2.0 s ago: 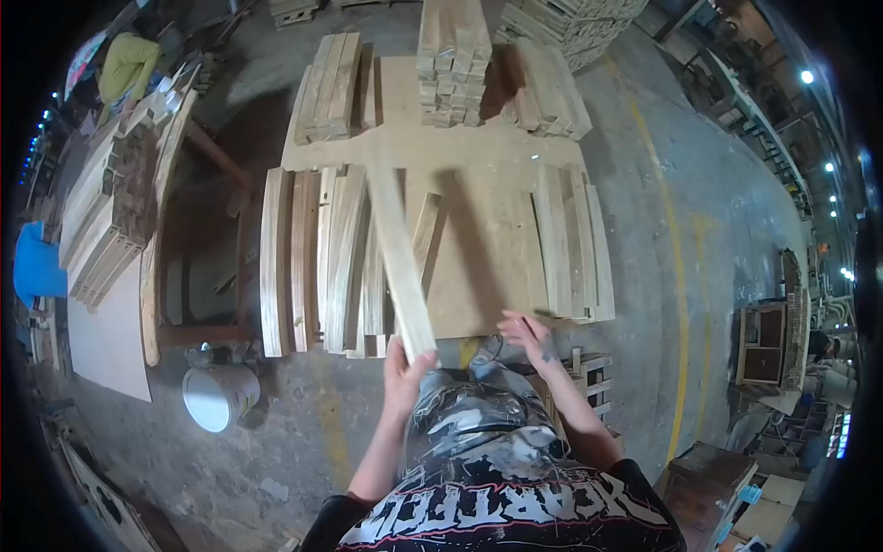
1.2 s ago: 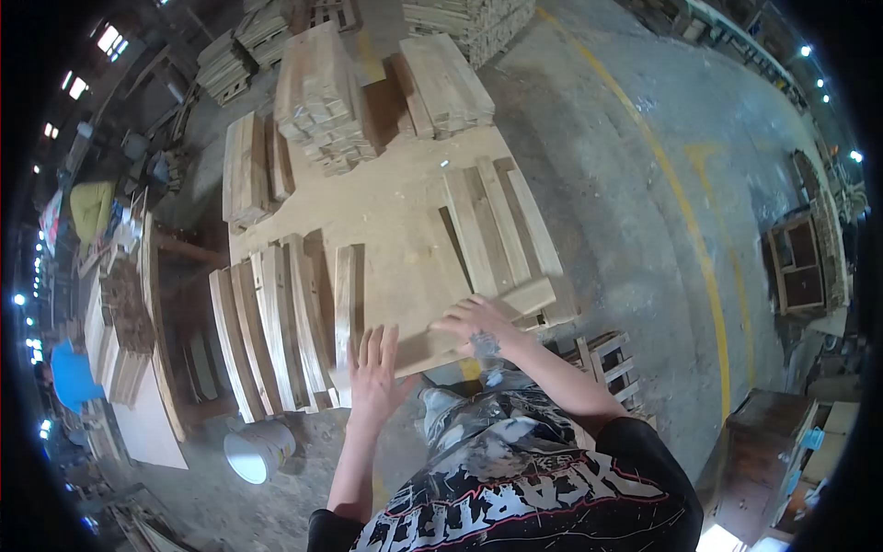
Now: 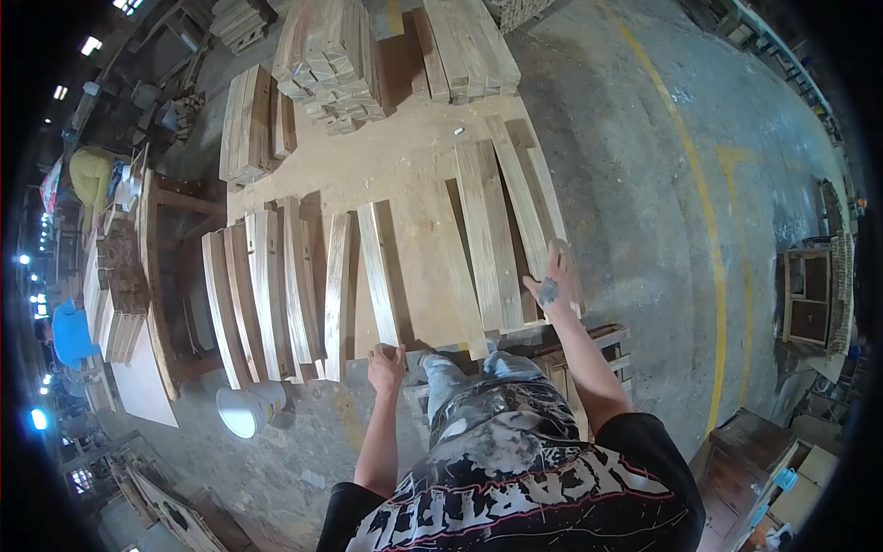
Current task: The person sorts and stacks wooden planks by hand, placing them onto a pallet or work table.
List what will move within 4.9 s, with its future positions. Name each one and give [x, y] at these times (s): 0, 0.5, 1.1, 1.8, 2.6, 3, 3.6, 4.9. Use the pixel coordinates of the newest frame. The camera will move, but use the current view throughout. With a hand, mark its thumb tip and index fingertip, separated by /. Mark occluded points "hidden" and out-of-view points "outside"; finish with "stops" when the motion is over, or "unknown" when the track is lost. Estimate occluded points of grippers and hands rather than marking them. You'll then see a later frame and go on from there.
pale slotted wooden plank: [379, 276] [378, 276] [385, 290] [379, 291] [377, 294] [369, 289] [354, 334] [112, 349]
pale slotted wooden plank: [524, 203] [497, 236] [379, 288] [373, 291] [369, 295] [343, 298] [310, 354] [106, 343]
left hand: [402, 349]/[387, 350] [397, 352]/[379, 349] [384, 346]/[408, 347] [377, 356]/[393, 363] [394, 365]/[398, 367] [402, 363]/[405, 359] [348, 352]/[363, 335] [96, 344]/[110, 347]
right hand: [529, 277]/[554, 244] [511, 310]/[511, 291] [417, 359]/[432, 331] [416, 354]/[426, 358] [414, 362]/[433, 346] [368, 327]/[400, 296] [372, 353]/[379, 326] [371, 371]/[388, 355]

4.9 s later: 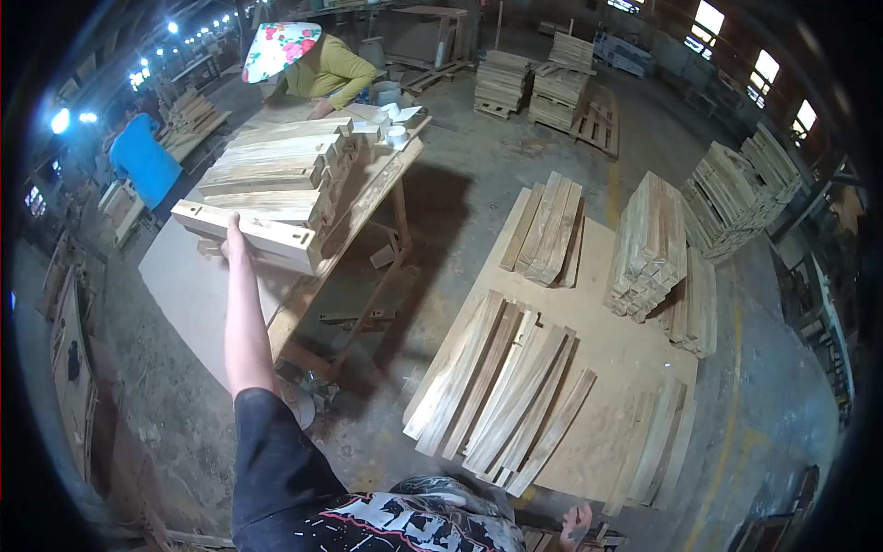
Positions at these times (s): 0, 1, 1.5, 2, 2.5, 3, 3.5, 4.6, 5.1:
pale slotted wooden plank: [555, 432] [555, 432] [560, 426] [553, 420] [613, 458] [620, 483] [573, 440] [588, 434] [588, 434]
pale slotted wooden plank: hidden hidden [658, 440] [658, 440] [658, 440] [658, 440] [652, 442] [637, 440] [608, 458]
left hand: [237, 211]/[239, 232] [458, 342]/[451, 313] [565, 459]/[558, 445] [547, 479]/[538, 461] [633, 491]/[624, 501] [603, 470]/[621, 447] [580, 448]/[558, 450] [593, 475]/[582, 470] [618, 483]/[608, 473]
right hand: [570, 499]/[580, 492] [554, 523]/[569, 520] [626, 507]/[632, 501] [656, 492]/[659, 485] [637, 462]/[617, 465] [650, 479]/[635, 487] [640, 501]/[632, 504] [633, 483]/[635, 467] [620, 503]/[620, 491]

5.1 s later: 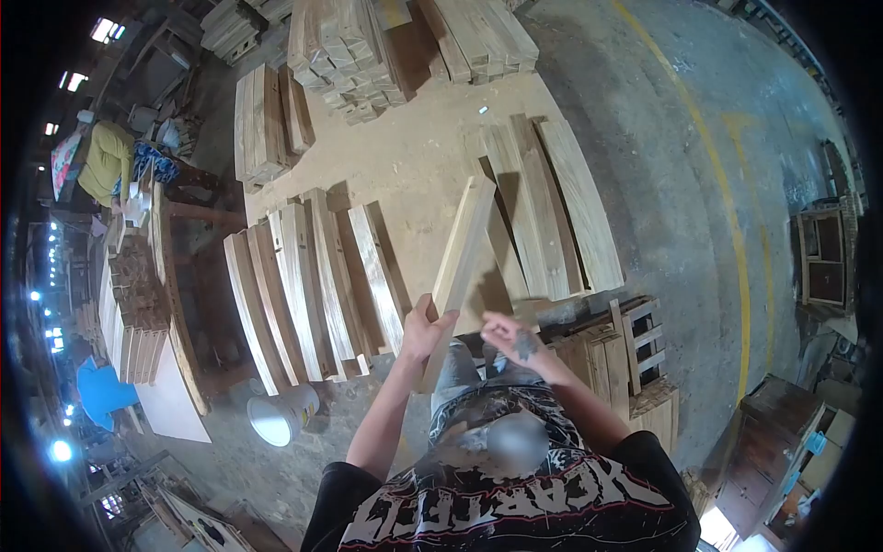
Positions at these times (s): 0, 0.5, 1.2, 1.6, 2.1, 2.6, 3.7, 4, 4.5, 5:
pale slotted wooden plank: [378, 283] [378, 283] [378, 283] [380, 277] [401, 294] [398, 289] [394, 282] [399, 271] [305, 342] [199, 410]
pale slotted wooden plank: [457, 276] [443, 292] [422, 291] [422, 259] [425, 276] [416, 278] [409, 274] [415, 255] [305, 324] [193, 400]
left hand: [455, 316]/[441, 306] [398, 324]/[399, 287] [374, 275]/[354, 255] [407, 342]/[403, 351] [408, 349]/[441, 344] [413, 346]/[423, 352] [439, 342]/[442, 343] [464, 341]/[460, 336] [329, 347]/[334, 320] [188, 413]/[194, 394]
right hand: [483, 337]/[483, 317] [578, 257]/[512, 297] [480, 351]/[470, 326] [438, 334]/[458, 304] [469, 336]/[465, 351] [443, 350]/[453, 346] [437, 338]/[449, 310] [417, 307]/[438, 259] [339, 369]/[325, 312] [340, 292]/[347, 271]

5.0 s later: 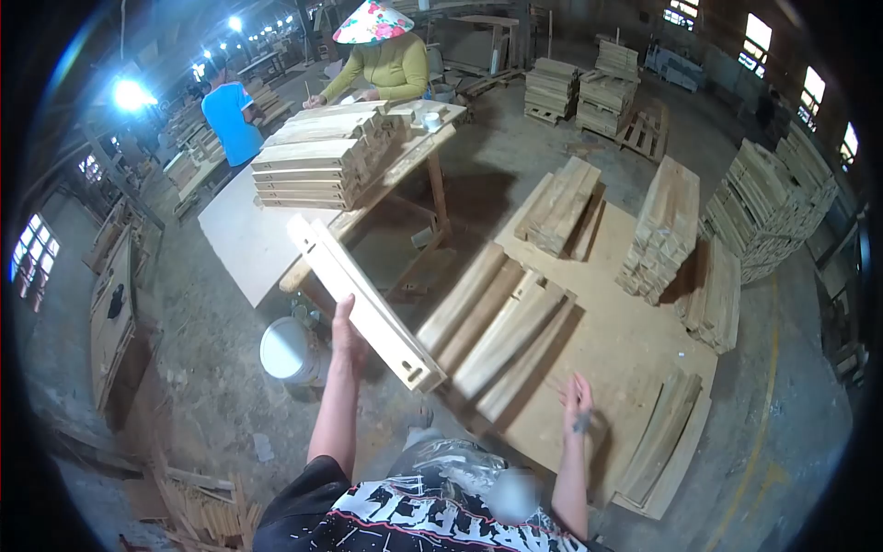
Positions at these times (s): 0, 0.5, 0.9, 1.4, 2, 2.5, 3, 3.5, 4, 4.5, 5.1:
pale slotted wooden plank: [359, 309] [284, 259] [289, 226] [304, 216] stops
pale slotted wooden plank: [371, 299] [288, 249] [290, 218] [304, 207] stops
pale slotted wooden plank: [508, 346] [508, 346] [508, 346] [508, 346] [514, 335] [513, 344] [526, 356] [562, 394] stops
left hand: [348, 297]/[363, 292] [281, 233]/[281, 246] [311, 219]/[290, 227] [345, 257]/[334, 251] [485, 374]/[471, 352] [493, 391]/[491, 398] [519, 404]/[520, 399] [541, 449]/[527, 440] [509, 388]/[496, 375] [473, 360]/[463, 340] [427, 396]/[410, 390]
right hand: [570, 383]/[577, 374] [507, 481]/[514, 479] [457, 487]/[448, 485] [487, 473]/[479, 472] [577, 506]/[566, 509] [578, 507]/[571, 507] [574, 515]/[569, 513] [632, 509]/[625, 506] [585, 532]/[580, 532] [557, 547]/[552, 547] [558, 542]/[552, 545]

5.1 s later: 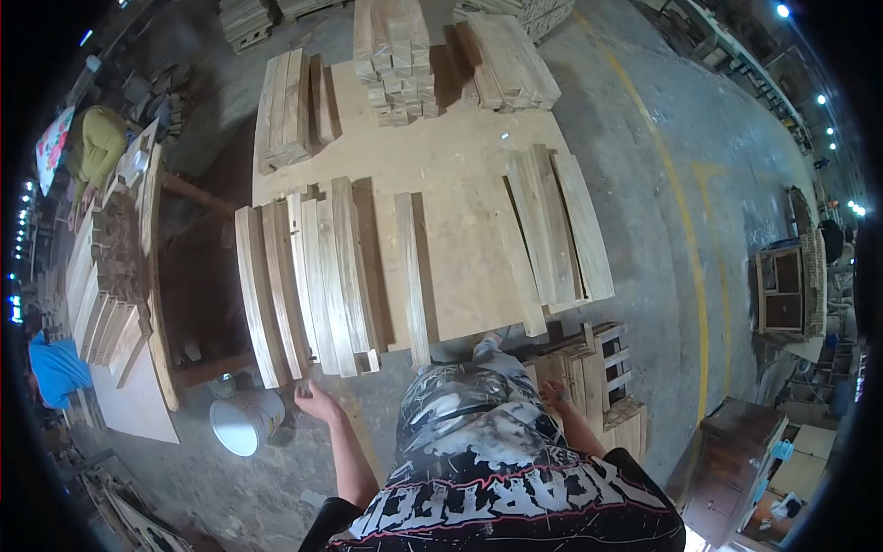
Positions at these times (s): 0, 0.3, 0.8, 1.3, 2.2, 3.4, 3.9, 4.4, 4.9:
brownish slotted wooden plank: [283, 290] [289, 277] [292, 264] [367, 318] [510, 315] [559, 217] [596, 206] [591, 211] [615, 203]
pale slotted wooden plank: [555, 225] [555, 225] [555, 225] [555, 225] [555, 225] [538, 239] [547, 237] [532, 247] [547, 250]
left hand: [309, 380]/[298, 386] [322, 353]/[309, 356] [327, 318]/[318, 322] [402, 359]/[453, 356] [404, 366]/[387, 340] [509, 298]/[519, 320] [524, 284]/[534, 287] [530, 309]/[523, 310] [528, 296]/[517, 269]
right hand: [540, 380]/[540, 384] [538, 363]/[539, 366] [520, 343]/[517, 340] [409, 313]/[382, 342] [529, 303]/[530, 272] [553, 309]/[552, 305] [572, 299]/[568, 304] [545, 318]/[544, 316] [570, 311]/[556, 316]

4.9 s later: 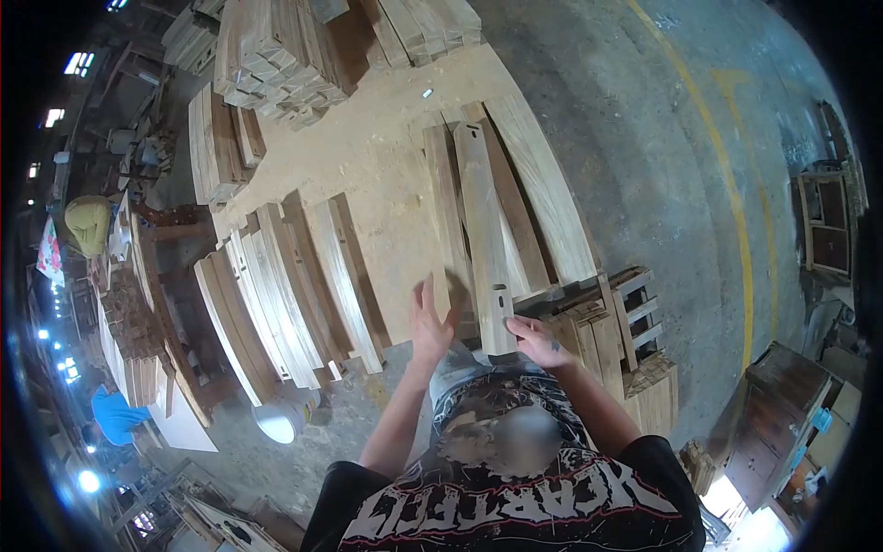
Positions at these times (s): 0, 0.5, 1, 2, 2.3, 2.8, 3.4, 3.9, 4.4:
brownish slotted wooden plank: [450, 228] [450, 228] [450, 228] [460, 220] [454, 227] [445, 227] [438, 260] [238, 413] [156, 431]
pale slotted wooden plank: [484, 235] [529, 257] [500, 212] [476, 219] [476, 226] [474, 225] [474, 236] [367, 301] [227, 334]
left hand: [454, 305]/[433, 276] [514, 263]/[518, 221] [448, 247]/[443, 245] [476, 311]/[458, 306] [483, 312]/[468, 314] [482, 310]/[465, 315] [439, 329]/[433, 324] [315, 348]/[328, 334] [209, 381]/[214, 357]
right hand: [509, 320]/[494, 325] [532, 321]/[524, 301] [513, 316]/[519, 307] [498, 317]/[514, 296] [498, 314]/[507, 301] [495, 319]/[510, 302] [465, 265]/[480, 225] [371, 343]/[352, 336] [215, 395]/[212, 364]

